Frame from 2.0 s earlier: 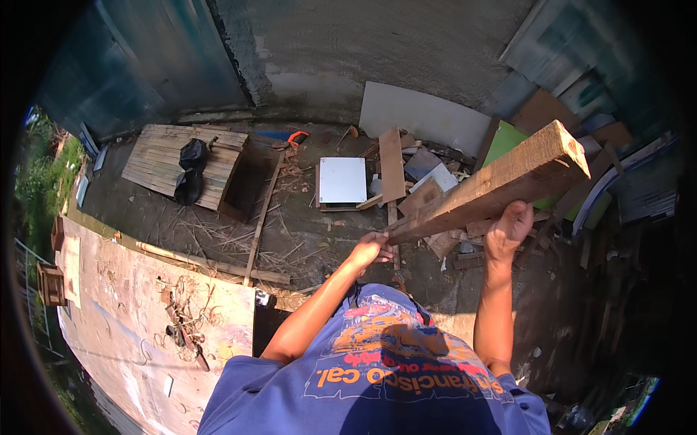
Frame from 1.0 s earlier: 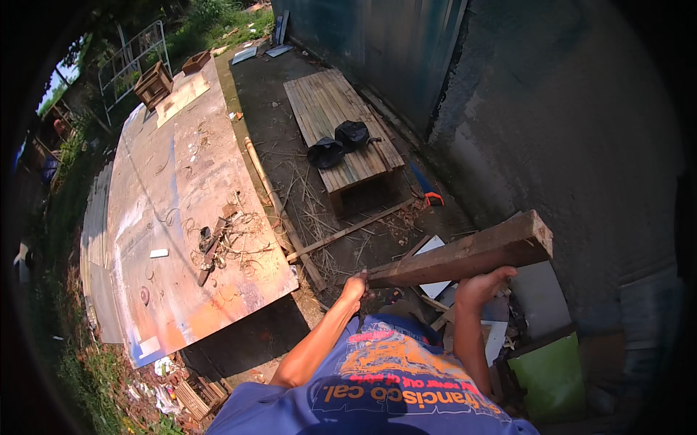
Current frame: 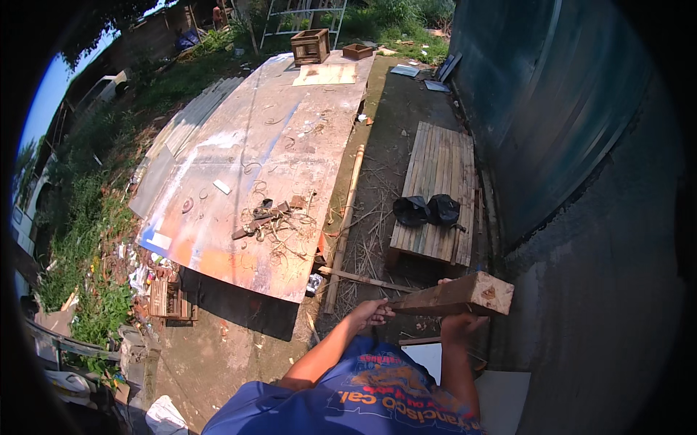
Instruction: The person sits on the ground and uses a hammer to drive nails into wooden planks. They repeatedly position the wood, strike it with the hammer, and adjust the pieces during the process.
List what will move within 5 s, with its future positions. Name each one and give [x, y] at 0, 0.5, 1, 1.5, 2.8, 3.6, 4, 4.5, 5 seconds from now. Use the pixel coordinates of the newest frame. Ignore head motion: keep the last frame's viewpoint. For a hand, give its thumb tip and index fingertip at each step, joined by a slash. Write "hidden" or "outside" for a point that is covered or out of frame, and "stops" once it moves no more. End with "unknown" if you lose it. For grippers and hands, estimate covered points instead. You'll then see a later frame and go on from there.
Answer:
long wooden beam: [449, 298] [403, 243] [383, 234] [373, 280] [411, 262] [402, 316] [403, 325] [388, 367] [368, 407]
claw hammer with wooden handle: [457, 240] [457, 240] [457, 240] [457, 240] [457, 240] [454, 247] [438, 265] [381, 340] [337, 407]
left hand: [386, 299]/[390, 309] [371, 244]/[379, 243] [385, 250]/[365, 225] [371, 281]/[364, 278] [390, 253]/[399, 253] [399, 303]/[399, 300] [421, 324]/[388, 327] [400, 365]/[381, 373] [376, 428]/[369, 419]
right hand: [474, 322]/[471, 276] [424, 246]/[400, 238] [397, 227]/[368, 238] [404, 232]/[401, 231] [454, 298]/[453, 304] [449, 259]/[450, 263] [435, 261]/[437, 263] [372, 324]/[381, 324] [343, 381]/[352, 379]

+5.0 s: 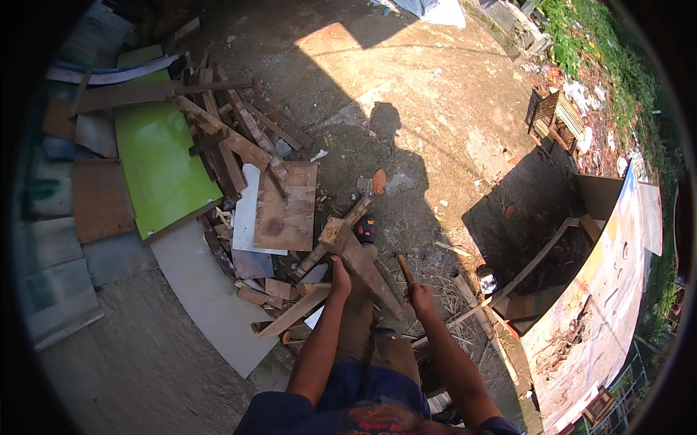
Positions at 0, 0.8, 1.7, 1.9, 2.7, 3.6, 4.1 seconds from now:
long wooden beam: [359, 264] [340, 202] [452, 284] [483, 320] [480, 376] [456, 383] [454, 386]
claw hammer with wooden handle: [406, 274] [352, 141] [381, 179] [381, 179] hidden hidden hidden
left hand: [329, 255]/[340, 247] [312, 189]/[331, 193] [476, 327]/[470, 299] [499, 374]/[507, 340] [516, 404]/[519, 392] [490, 424]/[501, 412] [484, 426]/[498, 416]
right hand: [414, 277]/[407, 287] [353, 158]/[354, 158] [443, 324]/[440, 318] [449, 343]/[445, 342] [470, 370]/[466, 365] [444, 373]/[441, 370] [436, 363]/[436, 365]

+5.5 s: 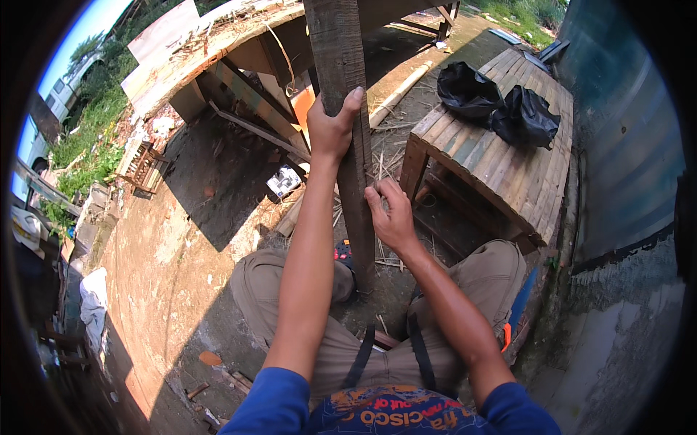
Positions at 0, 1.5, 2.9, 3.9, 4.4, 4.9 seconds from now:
long wooden beam: [348, 141] [414, 165] [402, 165] [386, 157] [338, 157] [330, 148]
bent rusty nail: [371, 179] [420, 197] [411, 195] [390, 193] [448, 188] [413, 200]
left hand: [360, 90]/[353, 91] [442, 111]/[430, 109] [427, 107]/[421, 105] [403, 97]/[395, 96] [327, 89]/[334, 95] [321, 110]/[330, 113]
right hand: [368, 191]/[374, 194] [409, 207]/[414, 214] [411, 205]/[416, 213] [397, 199]/[386, 224] [468, 193]/[443, 215] [416, 205]/[407, 207]

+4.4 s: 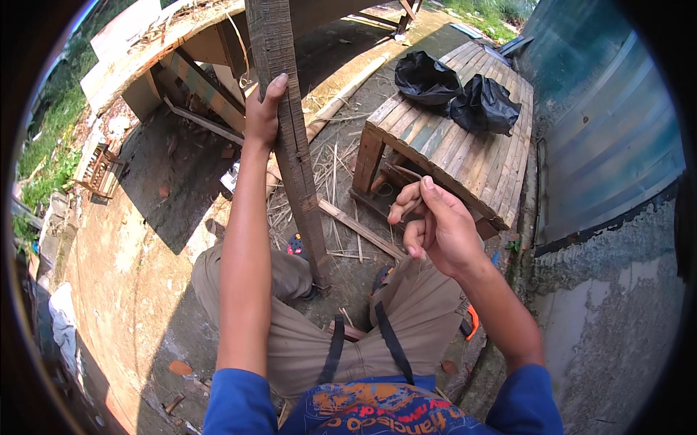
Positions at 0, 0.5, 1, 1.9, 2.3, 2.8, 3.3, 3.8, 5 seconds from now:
long wooden beam: [292, 147] [283, 136] [248, 127] [249, 126] [268, 126] [273, 130] [303, 138] [284, 137] [321, 120]
bent rusty nail: [408, 173] [370, 188] [348, 157] [446, 134] stops
left hand: [283, 76]/[289, 83] [275, 97]/[285, 101] [239, 120]/[253, 113] [241, 113]/[256, 104] [256, 94]/[273, 90] [236, 103]/[278, 95] [268, 115]/[314, 108] [219, 116]/[285, 109] [298, 171]/[290, 146]
right hand: [430, 177]/[404, 201] [374, 194]/[365, 196] [352, 165]/[352, 165] [443, 140]/[449, 134] [350, 167]/[351, 170] [335, 187]/[334, 170] [356, 172]/[344, 173] [346, 170]/[338, 170] [304, 185]/[331, 153]

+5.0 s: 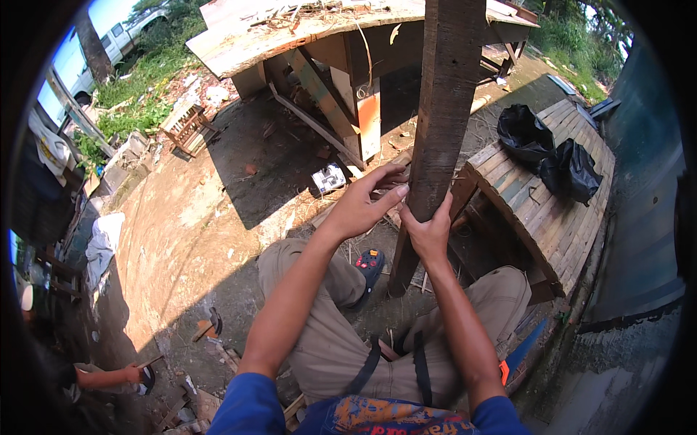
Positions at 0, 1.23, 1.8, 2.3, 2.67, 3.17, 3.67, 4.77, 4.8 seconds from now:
long wooden beam: [436, 152] [330, 122] [330, 122] [330, 122] [330, 122] [330, 122] [330, 122] [296, 132] [294, 131]
claw hammer with wooden handle: [207, 327] [207, 327] [207, 327] [207, 327] [221, 315] [242, 255] [410, 239] [423, 247] [417, 246]
left hand: [406, 191]/[401, 167] [205, 259]/[218, 265] [229, 330]/[222, 334] [231, 329]/[219, 332] [230, 317]/[229, 322] [239, 250]/[243, 257] [380, 198]/[393, 211] [273, 121]/[308, 129] [269, 122]/[305, 128]
right hand: [403, 206]/[433, 183] [292, 224]/[293, 208] [234, 307]/[232, 301] [297, 279]/[297, 272] [319, 274]/[322, 269] [324, 261]/[325, 256] [376, 238]/[390, 219] [402, 254]/[400, 253] [397, 256]/[396, 253]

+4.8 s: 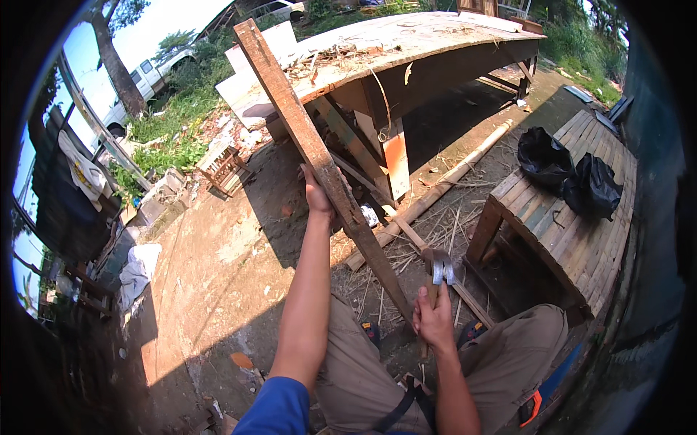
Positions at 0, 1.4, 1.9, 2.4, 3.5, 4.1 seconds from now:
long wooden beam: [323, 172] [325, 155] [328, 151] [328, 152] [333, 147] [332, 155]
claw hammer with wooden handle: [437, 278] [392, 264] [386, 244] [406, 269] [405, 265] [411, 282]
left hand: [300, 164]/[334, 169] [337, 142]/[327, 148] [340, 142]/[328, 146] stops
right hand: [423, 288]/[423, 286] [385, 292]/[384, 283] [388, 274]/[384, 277] [402, 294]/[392, 289] [390, 286]/[392, 272] [399, 301]/[390, 282]

